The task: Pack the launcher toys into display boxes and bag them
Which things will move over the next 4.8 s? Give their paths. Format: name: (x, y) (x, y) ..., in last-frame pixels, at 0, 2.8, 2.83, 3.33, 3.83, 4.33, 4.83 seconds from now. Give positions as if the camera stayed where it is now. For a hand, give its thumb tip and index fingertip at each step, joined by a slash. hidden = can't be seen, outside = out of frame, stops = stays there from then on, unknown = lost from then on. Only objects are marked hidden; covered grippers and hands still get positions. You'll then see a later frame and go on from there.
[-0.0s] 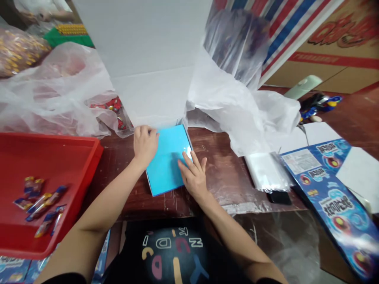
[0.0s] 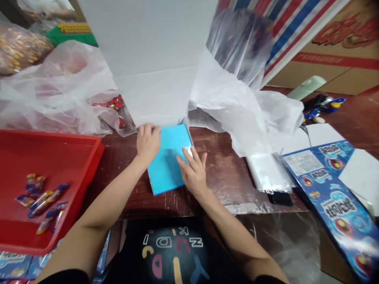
light blue cardboard insert: (169, 159) (184, 153) stops
red launcher toy: hidden (131, 141) (131, 145) (132, 156) (141, 159) (159, 161) (168, 158)
red launcher toy: hidden (123, 130) (123, 130) (121, 139) stops
candy tube with yellow cap: hidden hidden hidden (62, 200) (127, 178) (134, 173) (146, 170)
left hand: (162, 129)/(163, 127) (57, 183)/(52, 183) (60, 184)/(54, 186) (68, 207)/(56, 207) (123, 181)/(134, 181) (138, 175)/(143, 171) (149, 172)/(153, 166)
right hand: (182, 159)/(174, 153) (125, 138)/(124, 131) (124, 138)/(122, 129) (125, 160)/(122, 145) (126, 167)/(125, 155) (158, 174)/(149, 141) (169, 166)/(161, 142)

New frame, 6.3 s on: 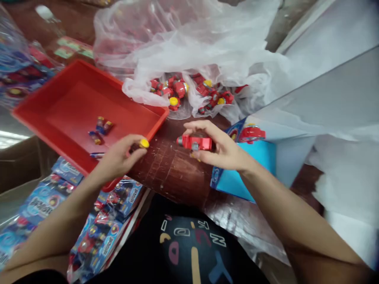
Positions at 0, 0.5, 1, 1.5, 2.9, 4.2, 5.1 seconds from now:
red launcher toy: (195, 143) (235, 180) (253, 188) (263, 159) (253, 151) stops
red launcher toy: (174, 103) (174, 103) (174, 103) (174, 103) (231, 183) (249, 174) (252, 172)
candy tube with yellow cap: (140, 145) (204, 177) (228, 186) (249, 157) hidden hidden hidden
candy tube with yellow cap: hidden (116, 128) (116, 128) (116, 128) (195, 176) (239, 172) hidden
left hand: (144, 149)/(145, 143) (206, 182)/(210, 174) (225, 189)/(236, 182) (232, 194)/(234, 158) (201, 182)/(204, 177) (229, 195)/(228, 161) (107, 125)/(105, 124)
right hand: (189, 153)/(183, 134) (239, 178)/(226, 164) (270, 196)/(257, 172) (275, 167)/(266, 150) (219, 192)/(220, 181) (251, 180)/(246, 164) (182, 107)/(175, 88)

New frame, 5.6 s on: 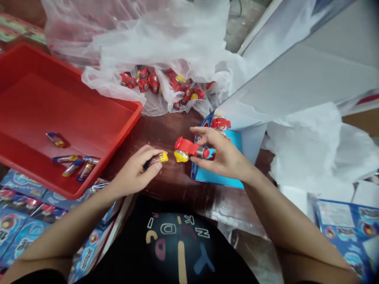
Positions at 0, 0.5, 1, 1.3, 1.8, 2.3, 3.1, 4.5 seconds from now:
red launcher toy: (189, 149) (212, 186) (214, 187) (246, 196) (219, 190) (219, 180) stops
red launcher toy: hidden hidden hidden hidden hidden hidden (144, 85) (222, 198)
candy tube with yellow cap: (157, 159) (199, 187) (194, 188) (242, 200) (223, 185) hidden hidden hidden
candy tube with yellow cap: (56, 140) (56, 140) (56, 140) (56, 140) (56, 140) (54, 145) (90, 132) (201, 195)
left hand: (162, 164)/(169, 156) (193, 190)/(197, 185) (192, 192)/(196, 188) (203, 191)/(205, 174) (204, 179)/(204, 153) (58, 138)/(56, 126) (89, 134)/(88, 133) (191, 191)/(206, 187)
right hand: (191, 161)/(194, 150) (205, 192)/(204, 180) (229, 215)/(226, 175) (250, 206)/(265, 181) (229, 198)/(221, 182) unknown

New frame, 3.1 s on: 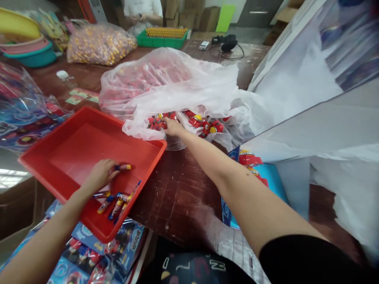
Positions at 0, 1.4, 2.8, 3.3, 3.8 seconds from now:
red launcher toy: (168, 124) (281, 271) outside (343, 258) hidden
candy tube with yellow cap: (123, 167) (249, 261) (336, 252) (316, 251) hidden
left hand: (122, 169)/(121, 167) (235, 252)/(256, 253) (267, 242)/(285, 240) (234, 236)/(243, 218) (104, 185)/(105, 179)
right hand: (164, 131)/(165, 121) outside/(267, 258) outside (364, 277)/(332, 232) (182, 120)/(191, 119)

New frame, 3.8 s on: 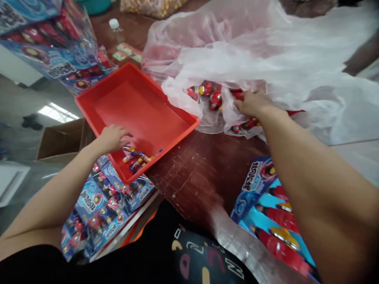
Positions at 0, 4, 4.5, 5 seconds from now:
blue launcher toy: hidden (365, 217) outside outside
right hand: (228, 96)/(240, 98) (370, 213)/(369, 206) unknown

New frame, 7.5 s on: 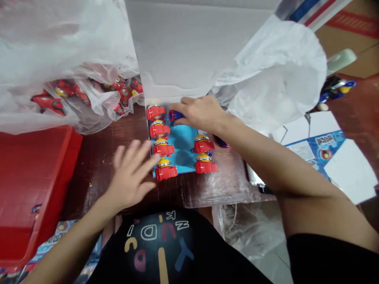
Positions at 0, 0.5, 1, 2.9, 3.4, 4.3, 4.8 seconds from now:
blue launcher toy: (221, 142) (202, 161) (185, 177) (183, 131) stops
blue launcher toy: hidden hidden hidden (229, 141) (211, 153) (162, 187) (181, 179)
candy tube with yellow cap: hidden (39, 213) (115, 198) hidden hidden hidden hidden
candy tube with yellow cap: hidden hidden hidden hidden (45, 216) (138, 203) (142, 187)
left hand: (150, 177)/(156, 155) (50, 215)/(50, 205) (117, 202)/(124, 183) unknown

